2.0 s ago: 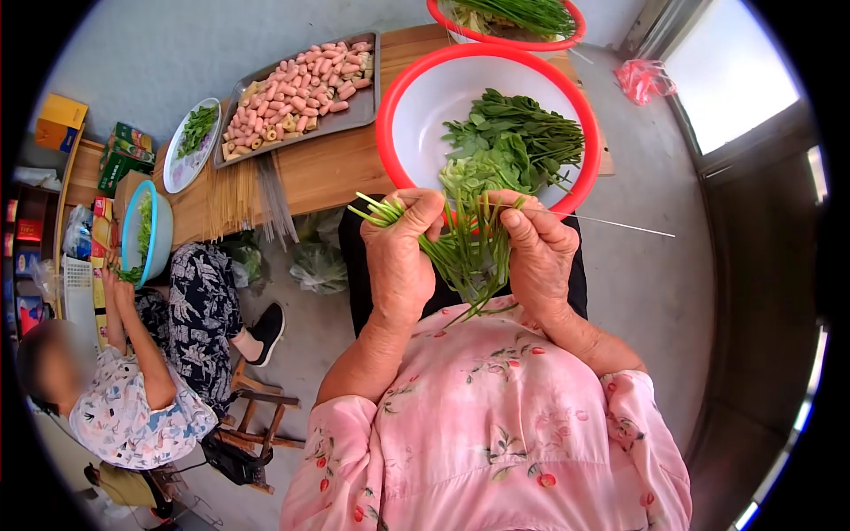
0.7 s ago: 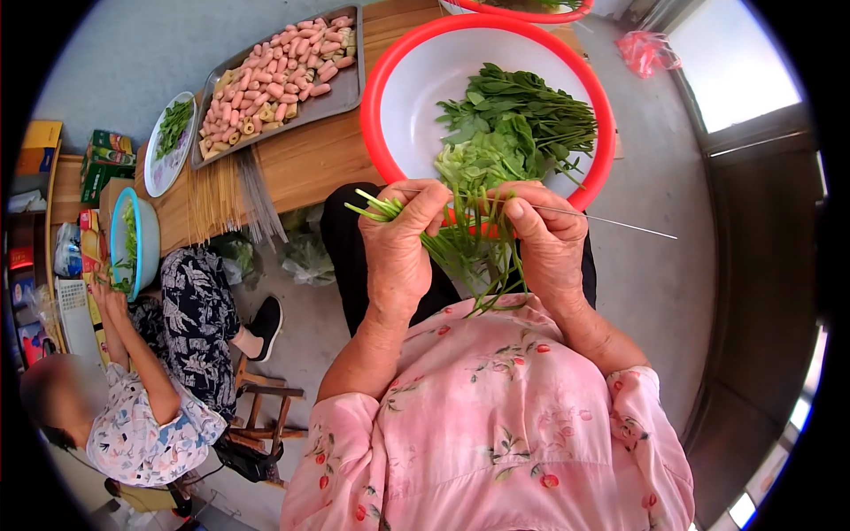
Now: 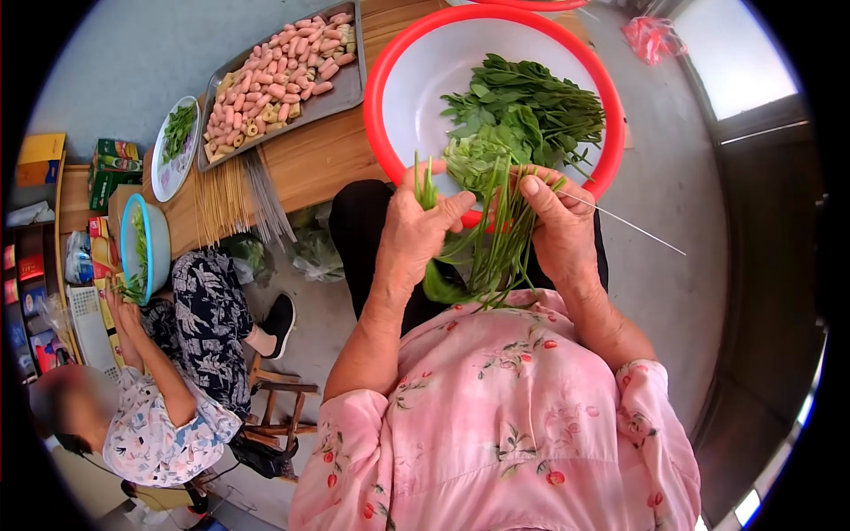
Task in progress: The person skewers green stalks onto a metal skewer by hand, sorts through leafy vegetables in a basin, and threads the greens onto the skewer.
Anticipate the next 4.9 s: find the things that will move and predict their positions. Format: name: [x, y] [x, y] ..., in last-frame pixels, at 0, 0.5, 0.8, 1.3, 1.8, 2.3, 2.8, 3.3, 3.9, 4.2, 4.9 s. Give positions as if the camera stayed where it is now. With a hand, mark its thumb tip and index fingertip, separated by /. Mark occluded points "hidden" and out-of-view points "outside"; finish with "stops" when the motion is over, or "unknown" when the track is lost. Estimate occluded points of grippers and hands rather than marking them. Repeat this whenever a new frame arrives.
metal skewer with green stalks: [574, 198] [622, 187] [670, 180] [665, 179] [739, 221] [596, 227] [586, 239] [579, 237] [583, 212] [580, 234] [574, 246]
bunch of green stalks: [438, 239] [417, 258] [350, 264] [435, 262] [457, 262] [449, 265] [450, 265] [456, 269] [454, 262] [450, 267] [446, 274]
left hand: [471, 197]/[442, 166] [426, 207]/[406, 181] [325, 181]/[306, 158] [450, 193]/[448, 185] [455, 192]/[462, 183] [444, 189]/[456, 182] [445, 192]/[459, 185] [466, 202]/[476, 200] [446, 215]/[455, 203] [440, 207]/[449, 197] [441, 205]/[447, 201]
right hand: [532, 178]/[514, 170] [587, 157]/[572, 152] [653, 146]/[641, 134] [638, 152]/[626, 139] [772, 219]/[760, 182] [536, 205]/[526, 191] [517, 214]/[512, 196] [506, 212]/[501, 196] [531, 192]/[519, 186] [513, 214]/[507, 201] [502, 223]/[501, 205]

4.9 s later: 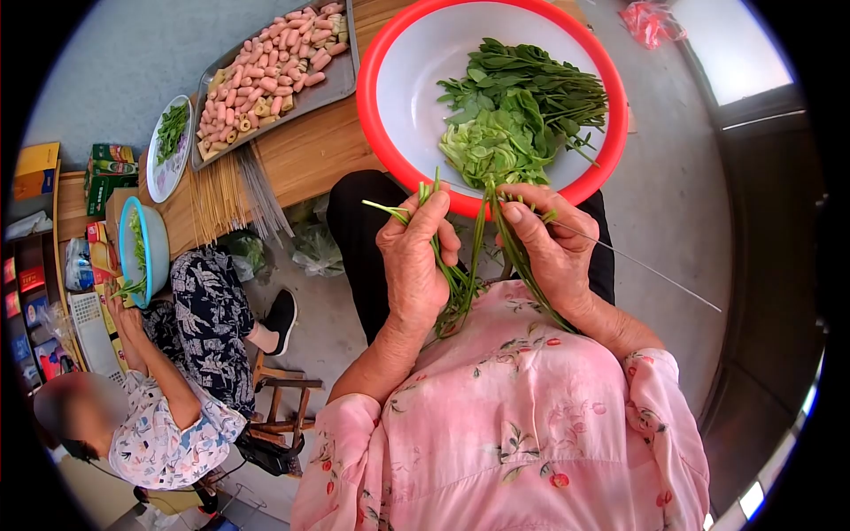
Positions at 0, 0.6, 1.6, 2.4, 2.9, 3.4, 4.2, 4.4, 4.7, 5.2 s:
metal skewer with green stalks: [582, 234] [577, 241] [575, 236] [572, 244] [570, 244] [567, 242] [567, 238] [566, 241] stops
right hand: [504, 211]/[503, 192] [498, 217]/[495, 198] [497, 219]/[492, 200] [499, 221]/[496, 201] [496, 221]/[496, 201] [497, 221]/[494, 201] [499, 217]/[496, 199] [506, 220]/[500, 201] [498, 222]/[493, 203] [495, 227]/[493, 207]

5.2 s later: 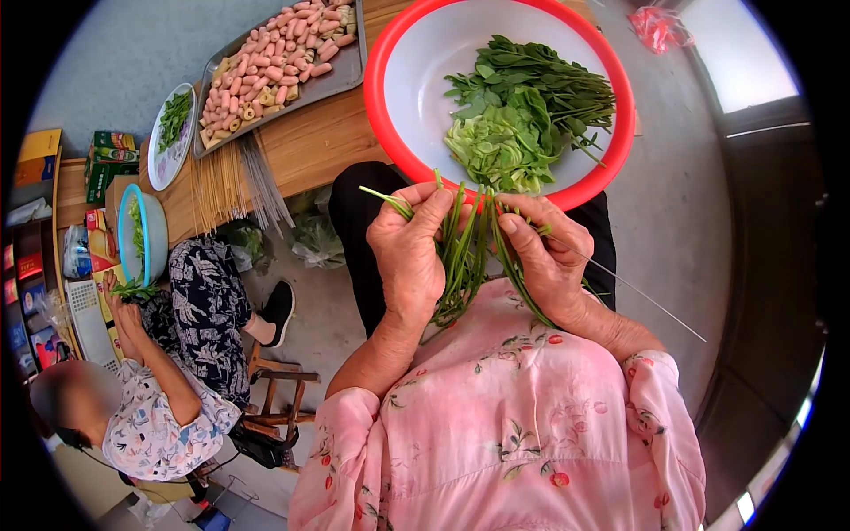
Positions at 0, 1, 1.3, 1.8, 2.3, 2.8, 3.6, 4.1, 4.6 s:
metal skewer with green stalks: [571, 244] [583, 218] [584, 220] [605, 208] [588, 219] [569, 235] [564, 235] [561, 220] [562, 167]
bunch of green stalks: [449, 252] [471, 254] [475, 254] [493, 240] [484, 240] [468, 250] [465, 248] [468, 243] [461, 221]
left hand: [445, 193]/[439, 189] [434, 193]/[428, 182] [443, 217]/[437, 174] [336, 168]/[283, 125] [415, 188]/[425, 177] [400, 185]/[418, 180] [416, 192]/[433, 186] [433, 194]/[443, 193] [435, 162]/[441, 149]
right hand: [503, 222]/[501, 202] [530, 193]/[517, 183] [532, 192]/[518, 182] [561, 175]/[547, 164] [530, 187]/[519, 176] [502, 210]/[491, 193] [494, 214]/[486, 198] [500, 203]/[488, 189] [504, 156]/[487, 153]

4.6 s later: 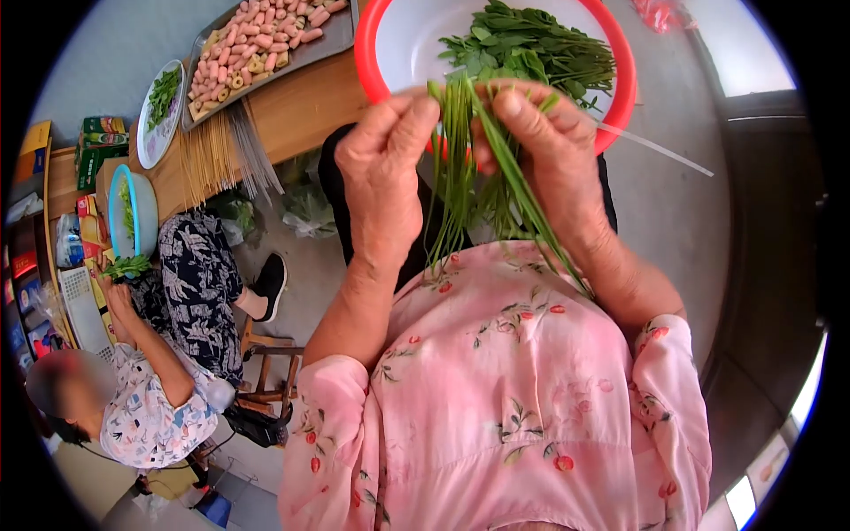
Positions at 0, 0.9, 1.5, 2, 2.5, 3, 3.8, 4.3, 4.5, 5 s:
metal skewer with green stalks: [564, 110] [285, 9] [488, 58] [550, 58] [553, 50] [552, 49] [614, 93] [579, 97] [586, 101] [602, 113]
bunch of green stalks: [456, 166] [411, 71] [464, 96] [491, 122] [488, 95] [484, 88] [536, 136] [507, 159] [513, 159] [519, 162]
single green stalk: hidden hidden hidden hidden hidden hidden [388, 168] [339, 232] [320, 216] [351, 208]
left hand: [428, 103]/[433, 92] outside [330, 106]/[342, 99] [442, 188]/[443, 183] [454, 195]/[456, 190] [447, 199]/[450, 192] [386, 231]/[377, 186] [310, 249]/[290, 239] [313, 236]/[282, 228] [315, 196]/[306, 191]
right hand: [502, 95]/[483, 95] outside outside [568, 53]/[549, 57] [558, 48]/[545, 58] [558, 47]/[544, 54] [627, 98]/[596, 100] [586, 100]/[556, 98] [593, 104]/[562, 105] [578, 116]/[562, 120]

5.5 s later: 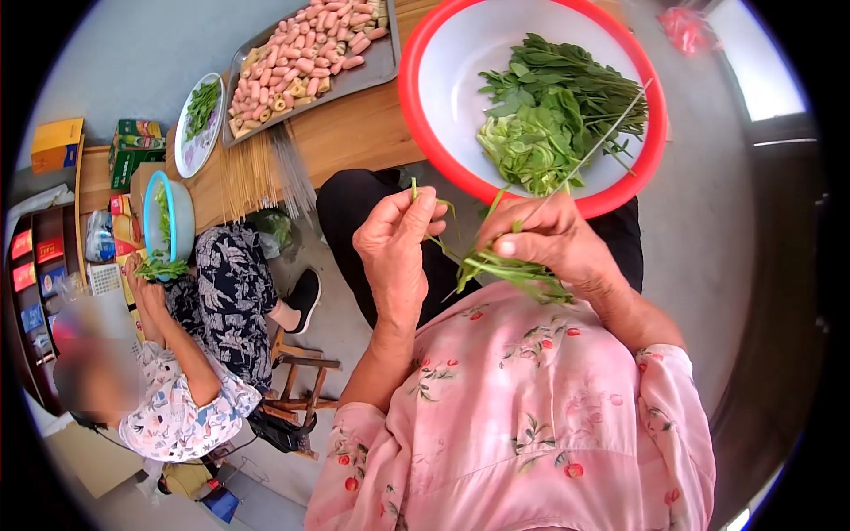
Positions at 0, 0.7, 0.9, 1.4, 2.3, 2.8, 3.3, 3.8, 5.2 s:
metal skewer with green stalks: [551, 196] [508, 158] [514, 165] [534, 190] [535, 191] [546, 190] [538, 186] [557, 200] [590, 191]
bunch of green stalks: [518, 272] [496, 276] [492, 279] [499, 287] [504, 288] [509, 286] [502, 286] [525, 247] [510, 235]
single green stalk: [436, 239] [442, 213] [443, 221] [447, 222] [454, 226] [462, 221] [457, 222] [443, 231] [457, 233]
left hand: [426, 194]/[430, 193] [434, 178]/[433, 166] [418, 171]/[425, 164] [370, 161]/[379, 158] [422, 181]/[426, 180] [429, 207]/[434, 209] [438, 197]/[443, 188] [429, 185]/[439, 176] [445, 192]/[455, 188]
right hand: [496, 250]/[488, 249] [451, 246]/[436, 234] [456, 249]/[443, 240] [467, 252]/[457, 248] [470, 251]/[464, 245] [481, 249]/[469, 245] [472, 246]/[462, 246] [526, 214]/[515, 200] [538, 190]/[534, 195]

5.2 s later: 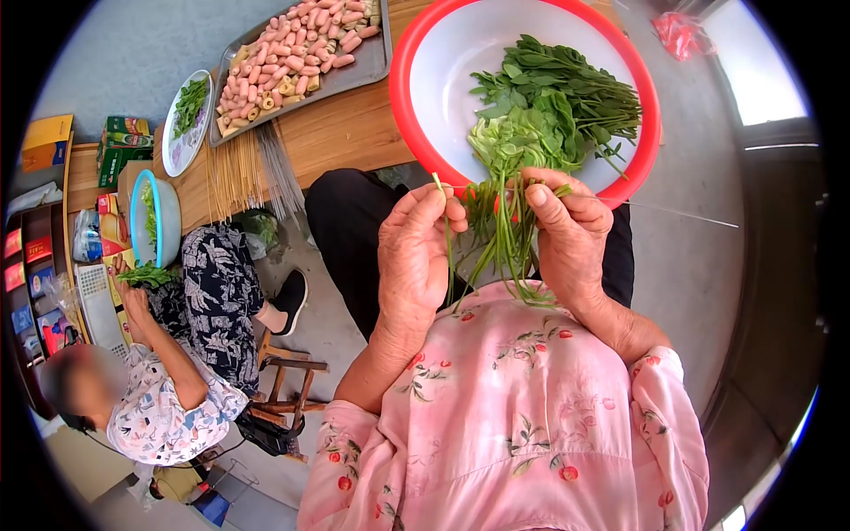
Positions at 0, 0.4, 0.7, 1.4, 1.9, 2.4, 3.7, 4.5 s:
metal skewer with green stalks: [584, 195] [569, 184] [562, 178] [565, 176] [579, 156] [585, 162] [636, 202] [647, 216]
bunch of green stalks: [502, 239] [496, 238] [495, 235] [494, 229] [491, 205] [478, 207] [519, 226] [527, 240]
left hand: [435, 194]/[446, 190] [440, 198]/[446, 186] [444, 194]/[446, 177] [435, 194]/[438, 175] [419, 168]/[418, 147] [415, 161]/[412, 137] [480, 177]/[481, 158] unknown
right hand: [532, 194]/[528, 199] [530, 181]/[519, 174] [532, 174]/[520, 171] [523, 181]/[507, 167] [532, 168]/[521, 154] [511, 171]/[504, 148] [547, 187]/[555, 168] [545, 199]/[555, 177]

